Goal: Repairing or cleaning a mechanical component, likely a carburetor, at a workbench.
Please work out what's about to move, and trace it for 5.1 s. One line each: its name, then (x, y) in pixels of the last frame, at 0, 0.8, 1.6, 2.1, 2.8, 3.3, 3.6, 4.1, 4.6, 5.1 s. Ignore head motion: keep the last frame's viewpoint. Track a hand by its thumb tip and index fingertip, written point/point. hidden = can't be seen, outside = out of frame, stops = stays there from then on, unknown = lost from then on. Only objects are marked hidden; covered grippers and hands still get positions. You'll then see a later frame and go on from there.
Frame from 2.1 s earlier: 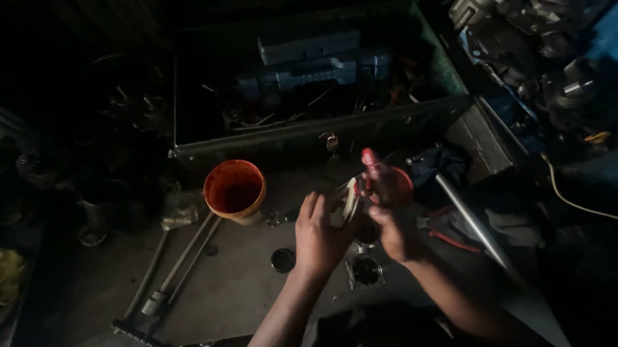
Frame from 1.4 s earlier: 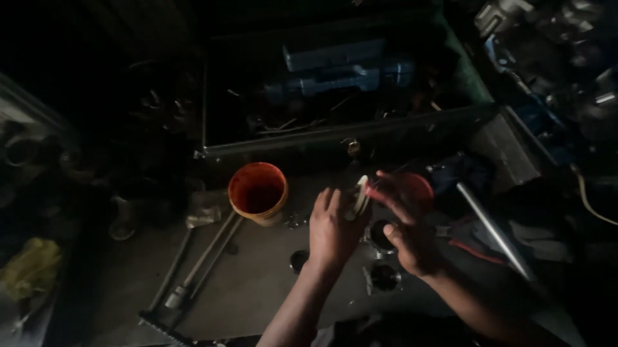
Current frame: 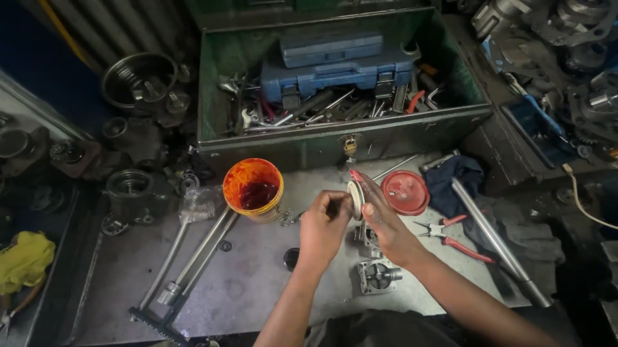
cream plastic piston disc: (355, 200) (356, 215) (358, 217) (349, 215) (370, 220) (364, 213) (365, 217) (356, 216) stops
left hand: (349, 202)/(346, 199) (349, 213)/(348, 213) (349, 210)/(349, 212) (340, 210)/(343, 215) (357, 222)/(358, 215) (356, 217)/(356, 212) (356, 219)/(357, 214) (349, 212)/(350, 212) (349, 212)/(350, 215) (348, 209)/(348, 216)
right hand: (367, 205)/(357, 176) (385, 201)/(357, 194) (391, 207)/(369, 190) (364, 229)/(360, 203) (382, 231)/(380, 188) (396, 216)/(370, 189) (378, 242)/(368, 212) (375, 244)/(367, 203) (389, 230)/(367, 193) (385, 240)/(362, 206)

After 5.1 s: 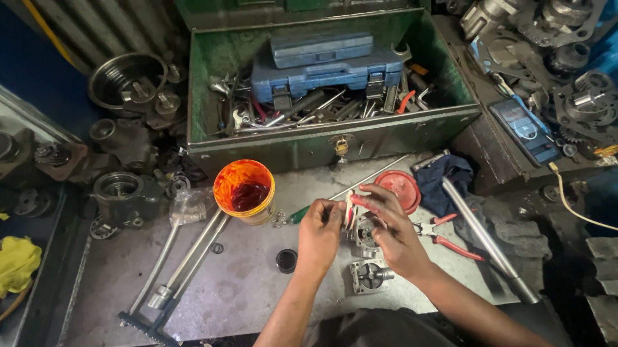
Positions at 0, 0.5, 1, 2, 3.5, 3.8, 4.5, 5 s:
cream plastic piston disc: (350, 210) (354, 215) (349, 210) (345, 211) (359, 215) (362, 214) (396, 243) (429, 274)
square metal valve cover: (370, 276) (370, 276) (370, 276) (370, 276) (370, 276) (370, 276) (370, 276) (370, 293)
left hand: (342, 205)/(342, 212) (347, 207)/(345, 217) (339, 202)/(339, 214) (337, 201)/(338, 219) (347, 202)/(342, 214) (354, 203)/(347, 215) (392, 237)/(392, 249) (388, 310)/(369, 287)
right hand: (378, 235)/(356, 201) (373, 225)/(361, 174) (377, 217)/(361, 186) (378, 231)/(358, 208) (388, 216)/(365, 190) (390, 235)/(374, 208) (421, 256)/(417, 231) (442, 280)/(436, 271)

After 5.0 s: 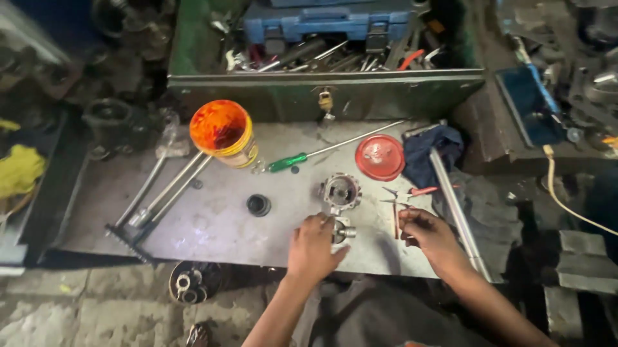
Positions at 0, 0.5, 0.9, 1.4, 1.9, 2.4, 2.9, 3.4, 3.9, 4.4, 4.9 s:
cream plastic piston disc: (396, 221) (395, 226) (367, 220) (380, 234) (378, 229) stops
square metal valve cover: (338, 231) (326, 243) (348, 224) (316, 235) (250, 267) (227, 259) (219, 241) (263, 195) (338, 192) (372, 195) (374, 192)
left hand: (344, 242)/(330, 219) (340, 254)/(332, 243) (336, 229)/(348, 220) (310, 240)/(322, 221) (213, 286)/(244, 255) (165, 293)/(201, 250) (140, 289)/(195, 234) (240, 210)/(252, 189) (335, 207)/(338, 174) (385, 198)/(379, 178) (392, 200)/(390, 173)
right hand: (403, 225)/(401, 217) (409, 233)/(404, 222) (379, 230)/(376, 216) (387, 240)/(385, 228) (298, 203)/(297, 183) (188, 150)/(205, 136) (194, 159)/(210, 149) (282, 185)/(250, 175) (381, 186)/(356, 164) (412, 209)/(400, 183) (444, 215)/(412, 175)

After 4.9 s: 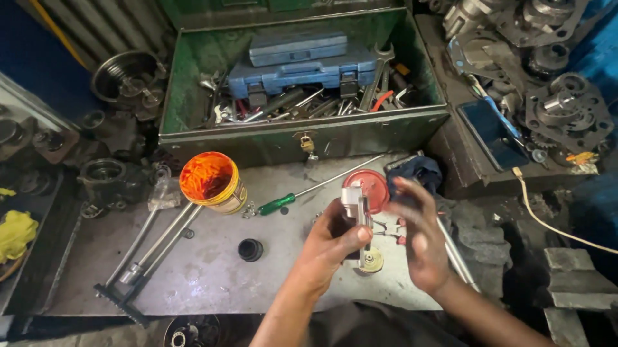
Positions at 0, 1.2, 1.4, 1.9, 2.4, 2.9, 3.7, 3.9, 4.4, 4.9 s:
square metal valve cover: (355, 225) (361, 237) (354, 225) (362, 227) (341, 222) (337, 225) (349, 228) (348, 228) (355, 233) (354, 230)
left hand: (366, 230)/(364, 205) (373, 237)/(369, 219) (362, 220)/(366, 213) (345, 232)/(353, 219) (327, 227)/(338, 195) (330, 244)/(330, 188) (357, 263)/(336, 190) (356, 260)/(336, 191) (348, 233)/(346, 203) (346, 222)/(348, 204)
right hand: (413, 239)/(381, 205) (397, 242)/(382, 220) (378, 259)/(386, 208) (366, 257)/(392, 180) (365, 241)/(366, 180) (377, 265)/(361, 201) (390, 219)/(373, 200) (384, 231)/(368, 203) (396, 230)/(381, 218) (391, 236)/(372, 204)

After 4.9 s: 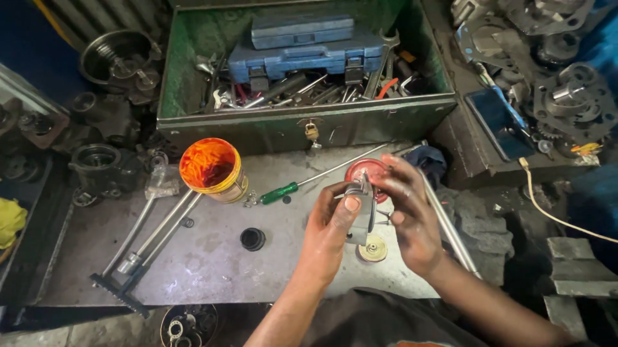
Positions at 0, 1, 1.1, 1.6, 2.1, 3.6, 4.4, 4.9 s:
square metal valve cover: (359, 210) (357, 209) (354, 204) (362, 207) (359, 205) (361, 198) (358, 205) (338, 216)
left hand: (352, 201)/(354, 185) (378, 238)/(338, 170) (380, 238)/(336, 169) (384, 246)/(342, 171) (383, 253)/(334, 175) (373, 210)/(359, 188) (347, 194)/(360, 195) (316, 204)/(340, 204)
right hand: (397, 217)/(379, 184) (378, 223)/(393, 150) (400, 218)/(390, 154) (425, 198)/(379, 176) (420, 223)/(394, 192) (406, 201)/(378, 181) (391, 232)/(381, 208) (400, 218)/(396, 210)

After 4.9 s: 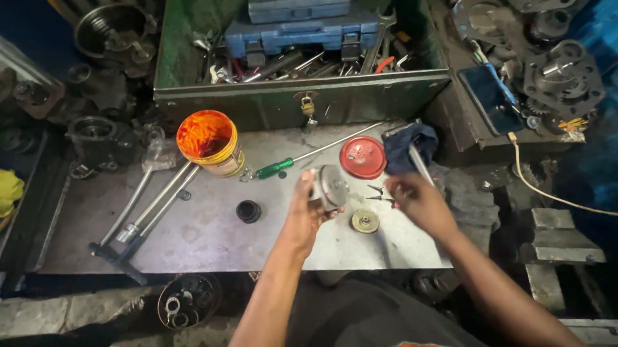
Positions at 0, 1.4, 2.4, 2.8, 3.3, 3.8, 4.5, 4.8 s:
cream plastic piston disc: (364, 221) (352, 183) (385, 164) (388, 162) (383, 161) stops
square metal valve cover: (328, 189) (352, 192) (389, 176) (392, 173) stops
round metal valve body with ports: hidden hidden (315, 184) (320, 192) (322, 187) (323, 194) (323, 186) (324, 180)
left hand: (306, 176)/(330, 177) (321, 161)/(365, 187) (321, 194)/(304, 180) (291, 188)/(320, 177) (298, 182)/(313, 172) (305, 191)/(302, 171) (312, 193)/(311, 170) (343, 200)/(324, 169)
right hand: (389, 192)/(385, 185) (358, 154)/(341, 169) (410, 143)/(374, 153) (413, 141)/(374, 150) (411, 140)/(373, 149) (410, 141)/(371, 147) stops

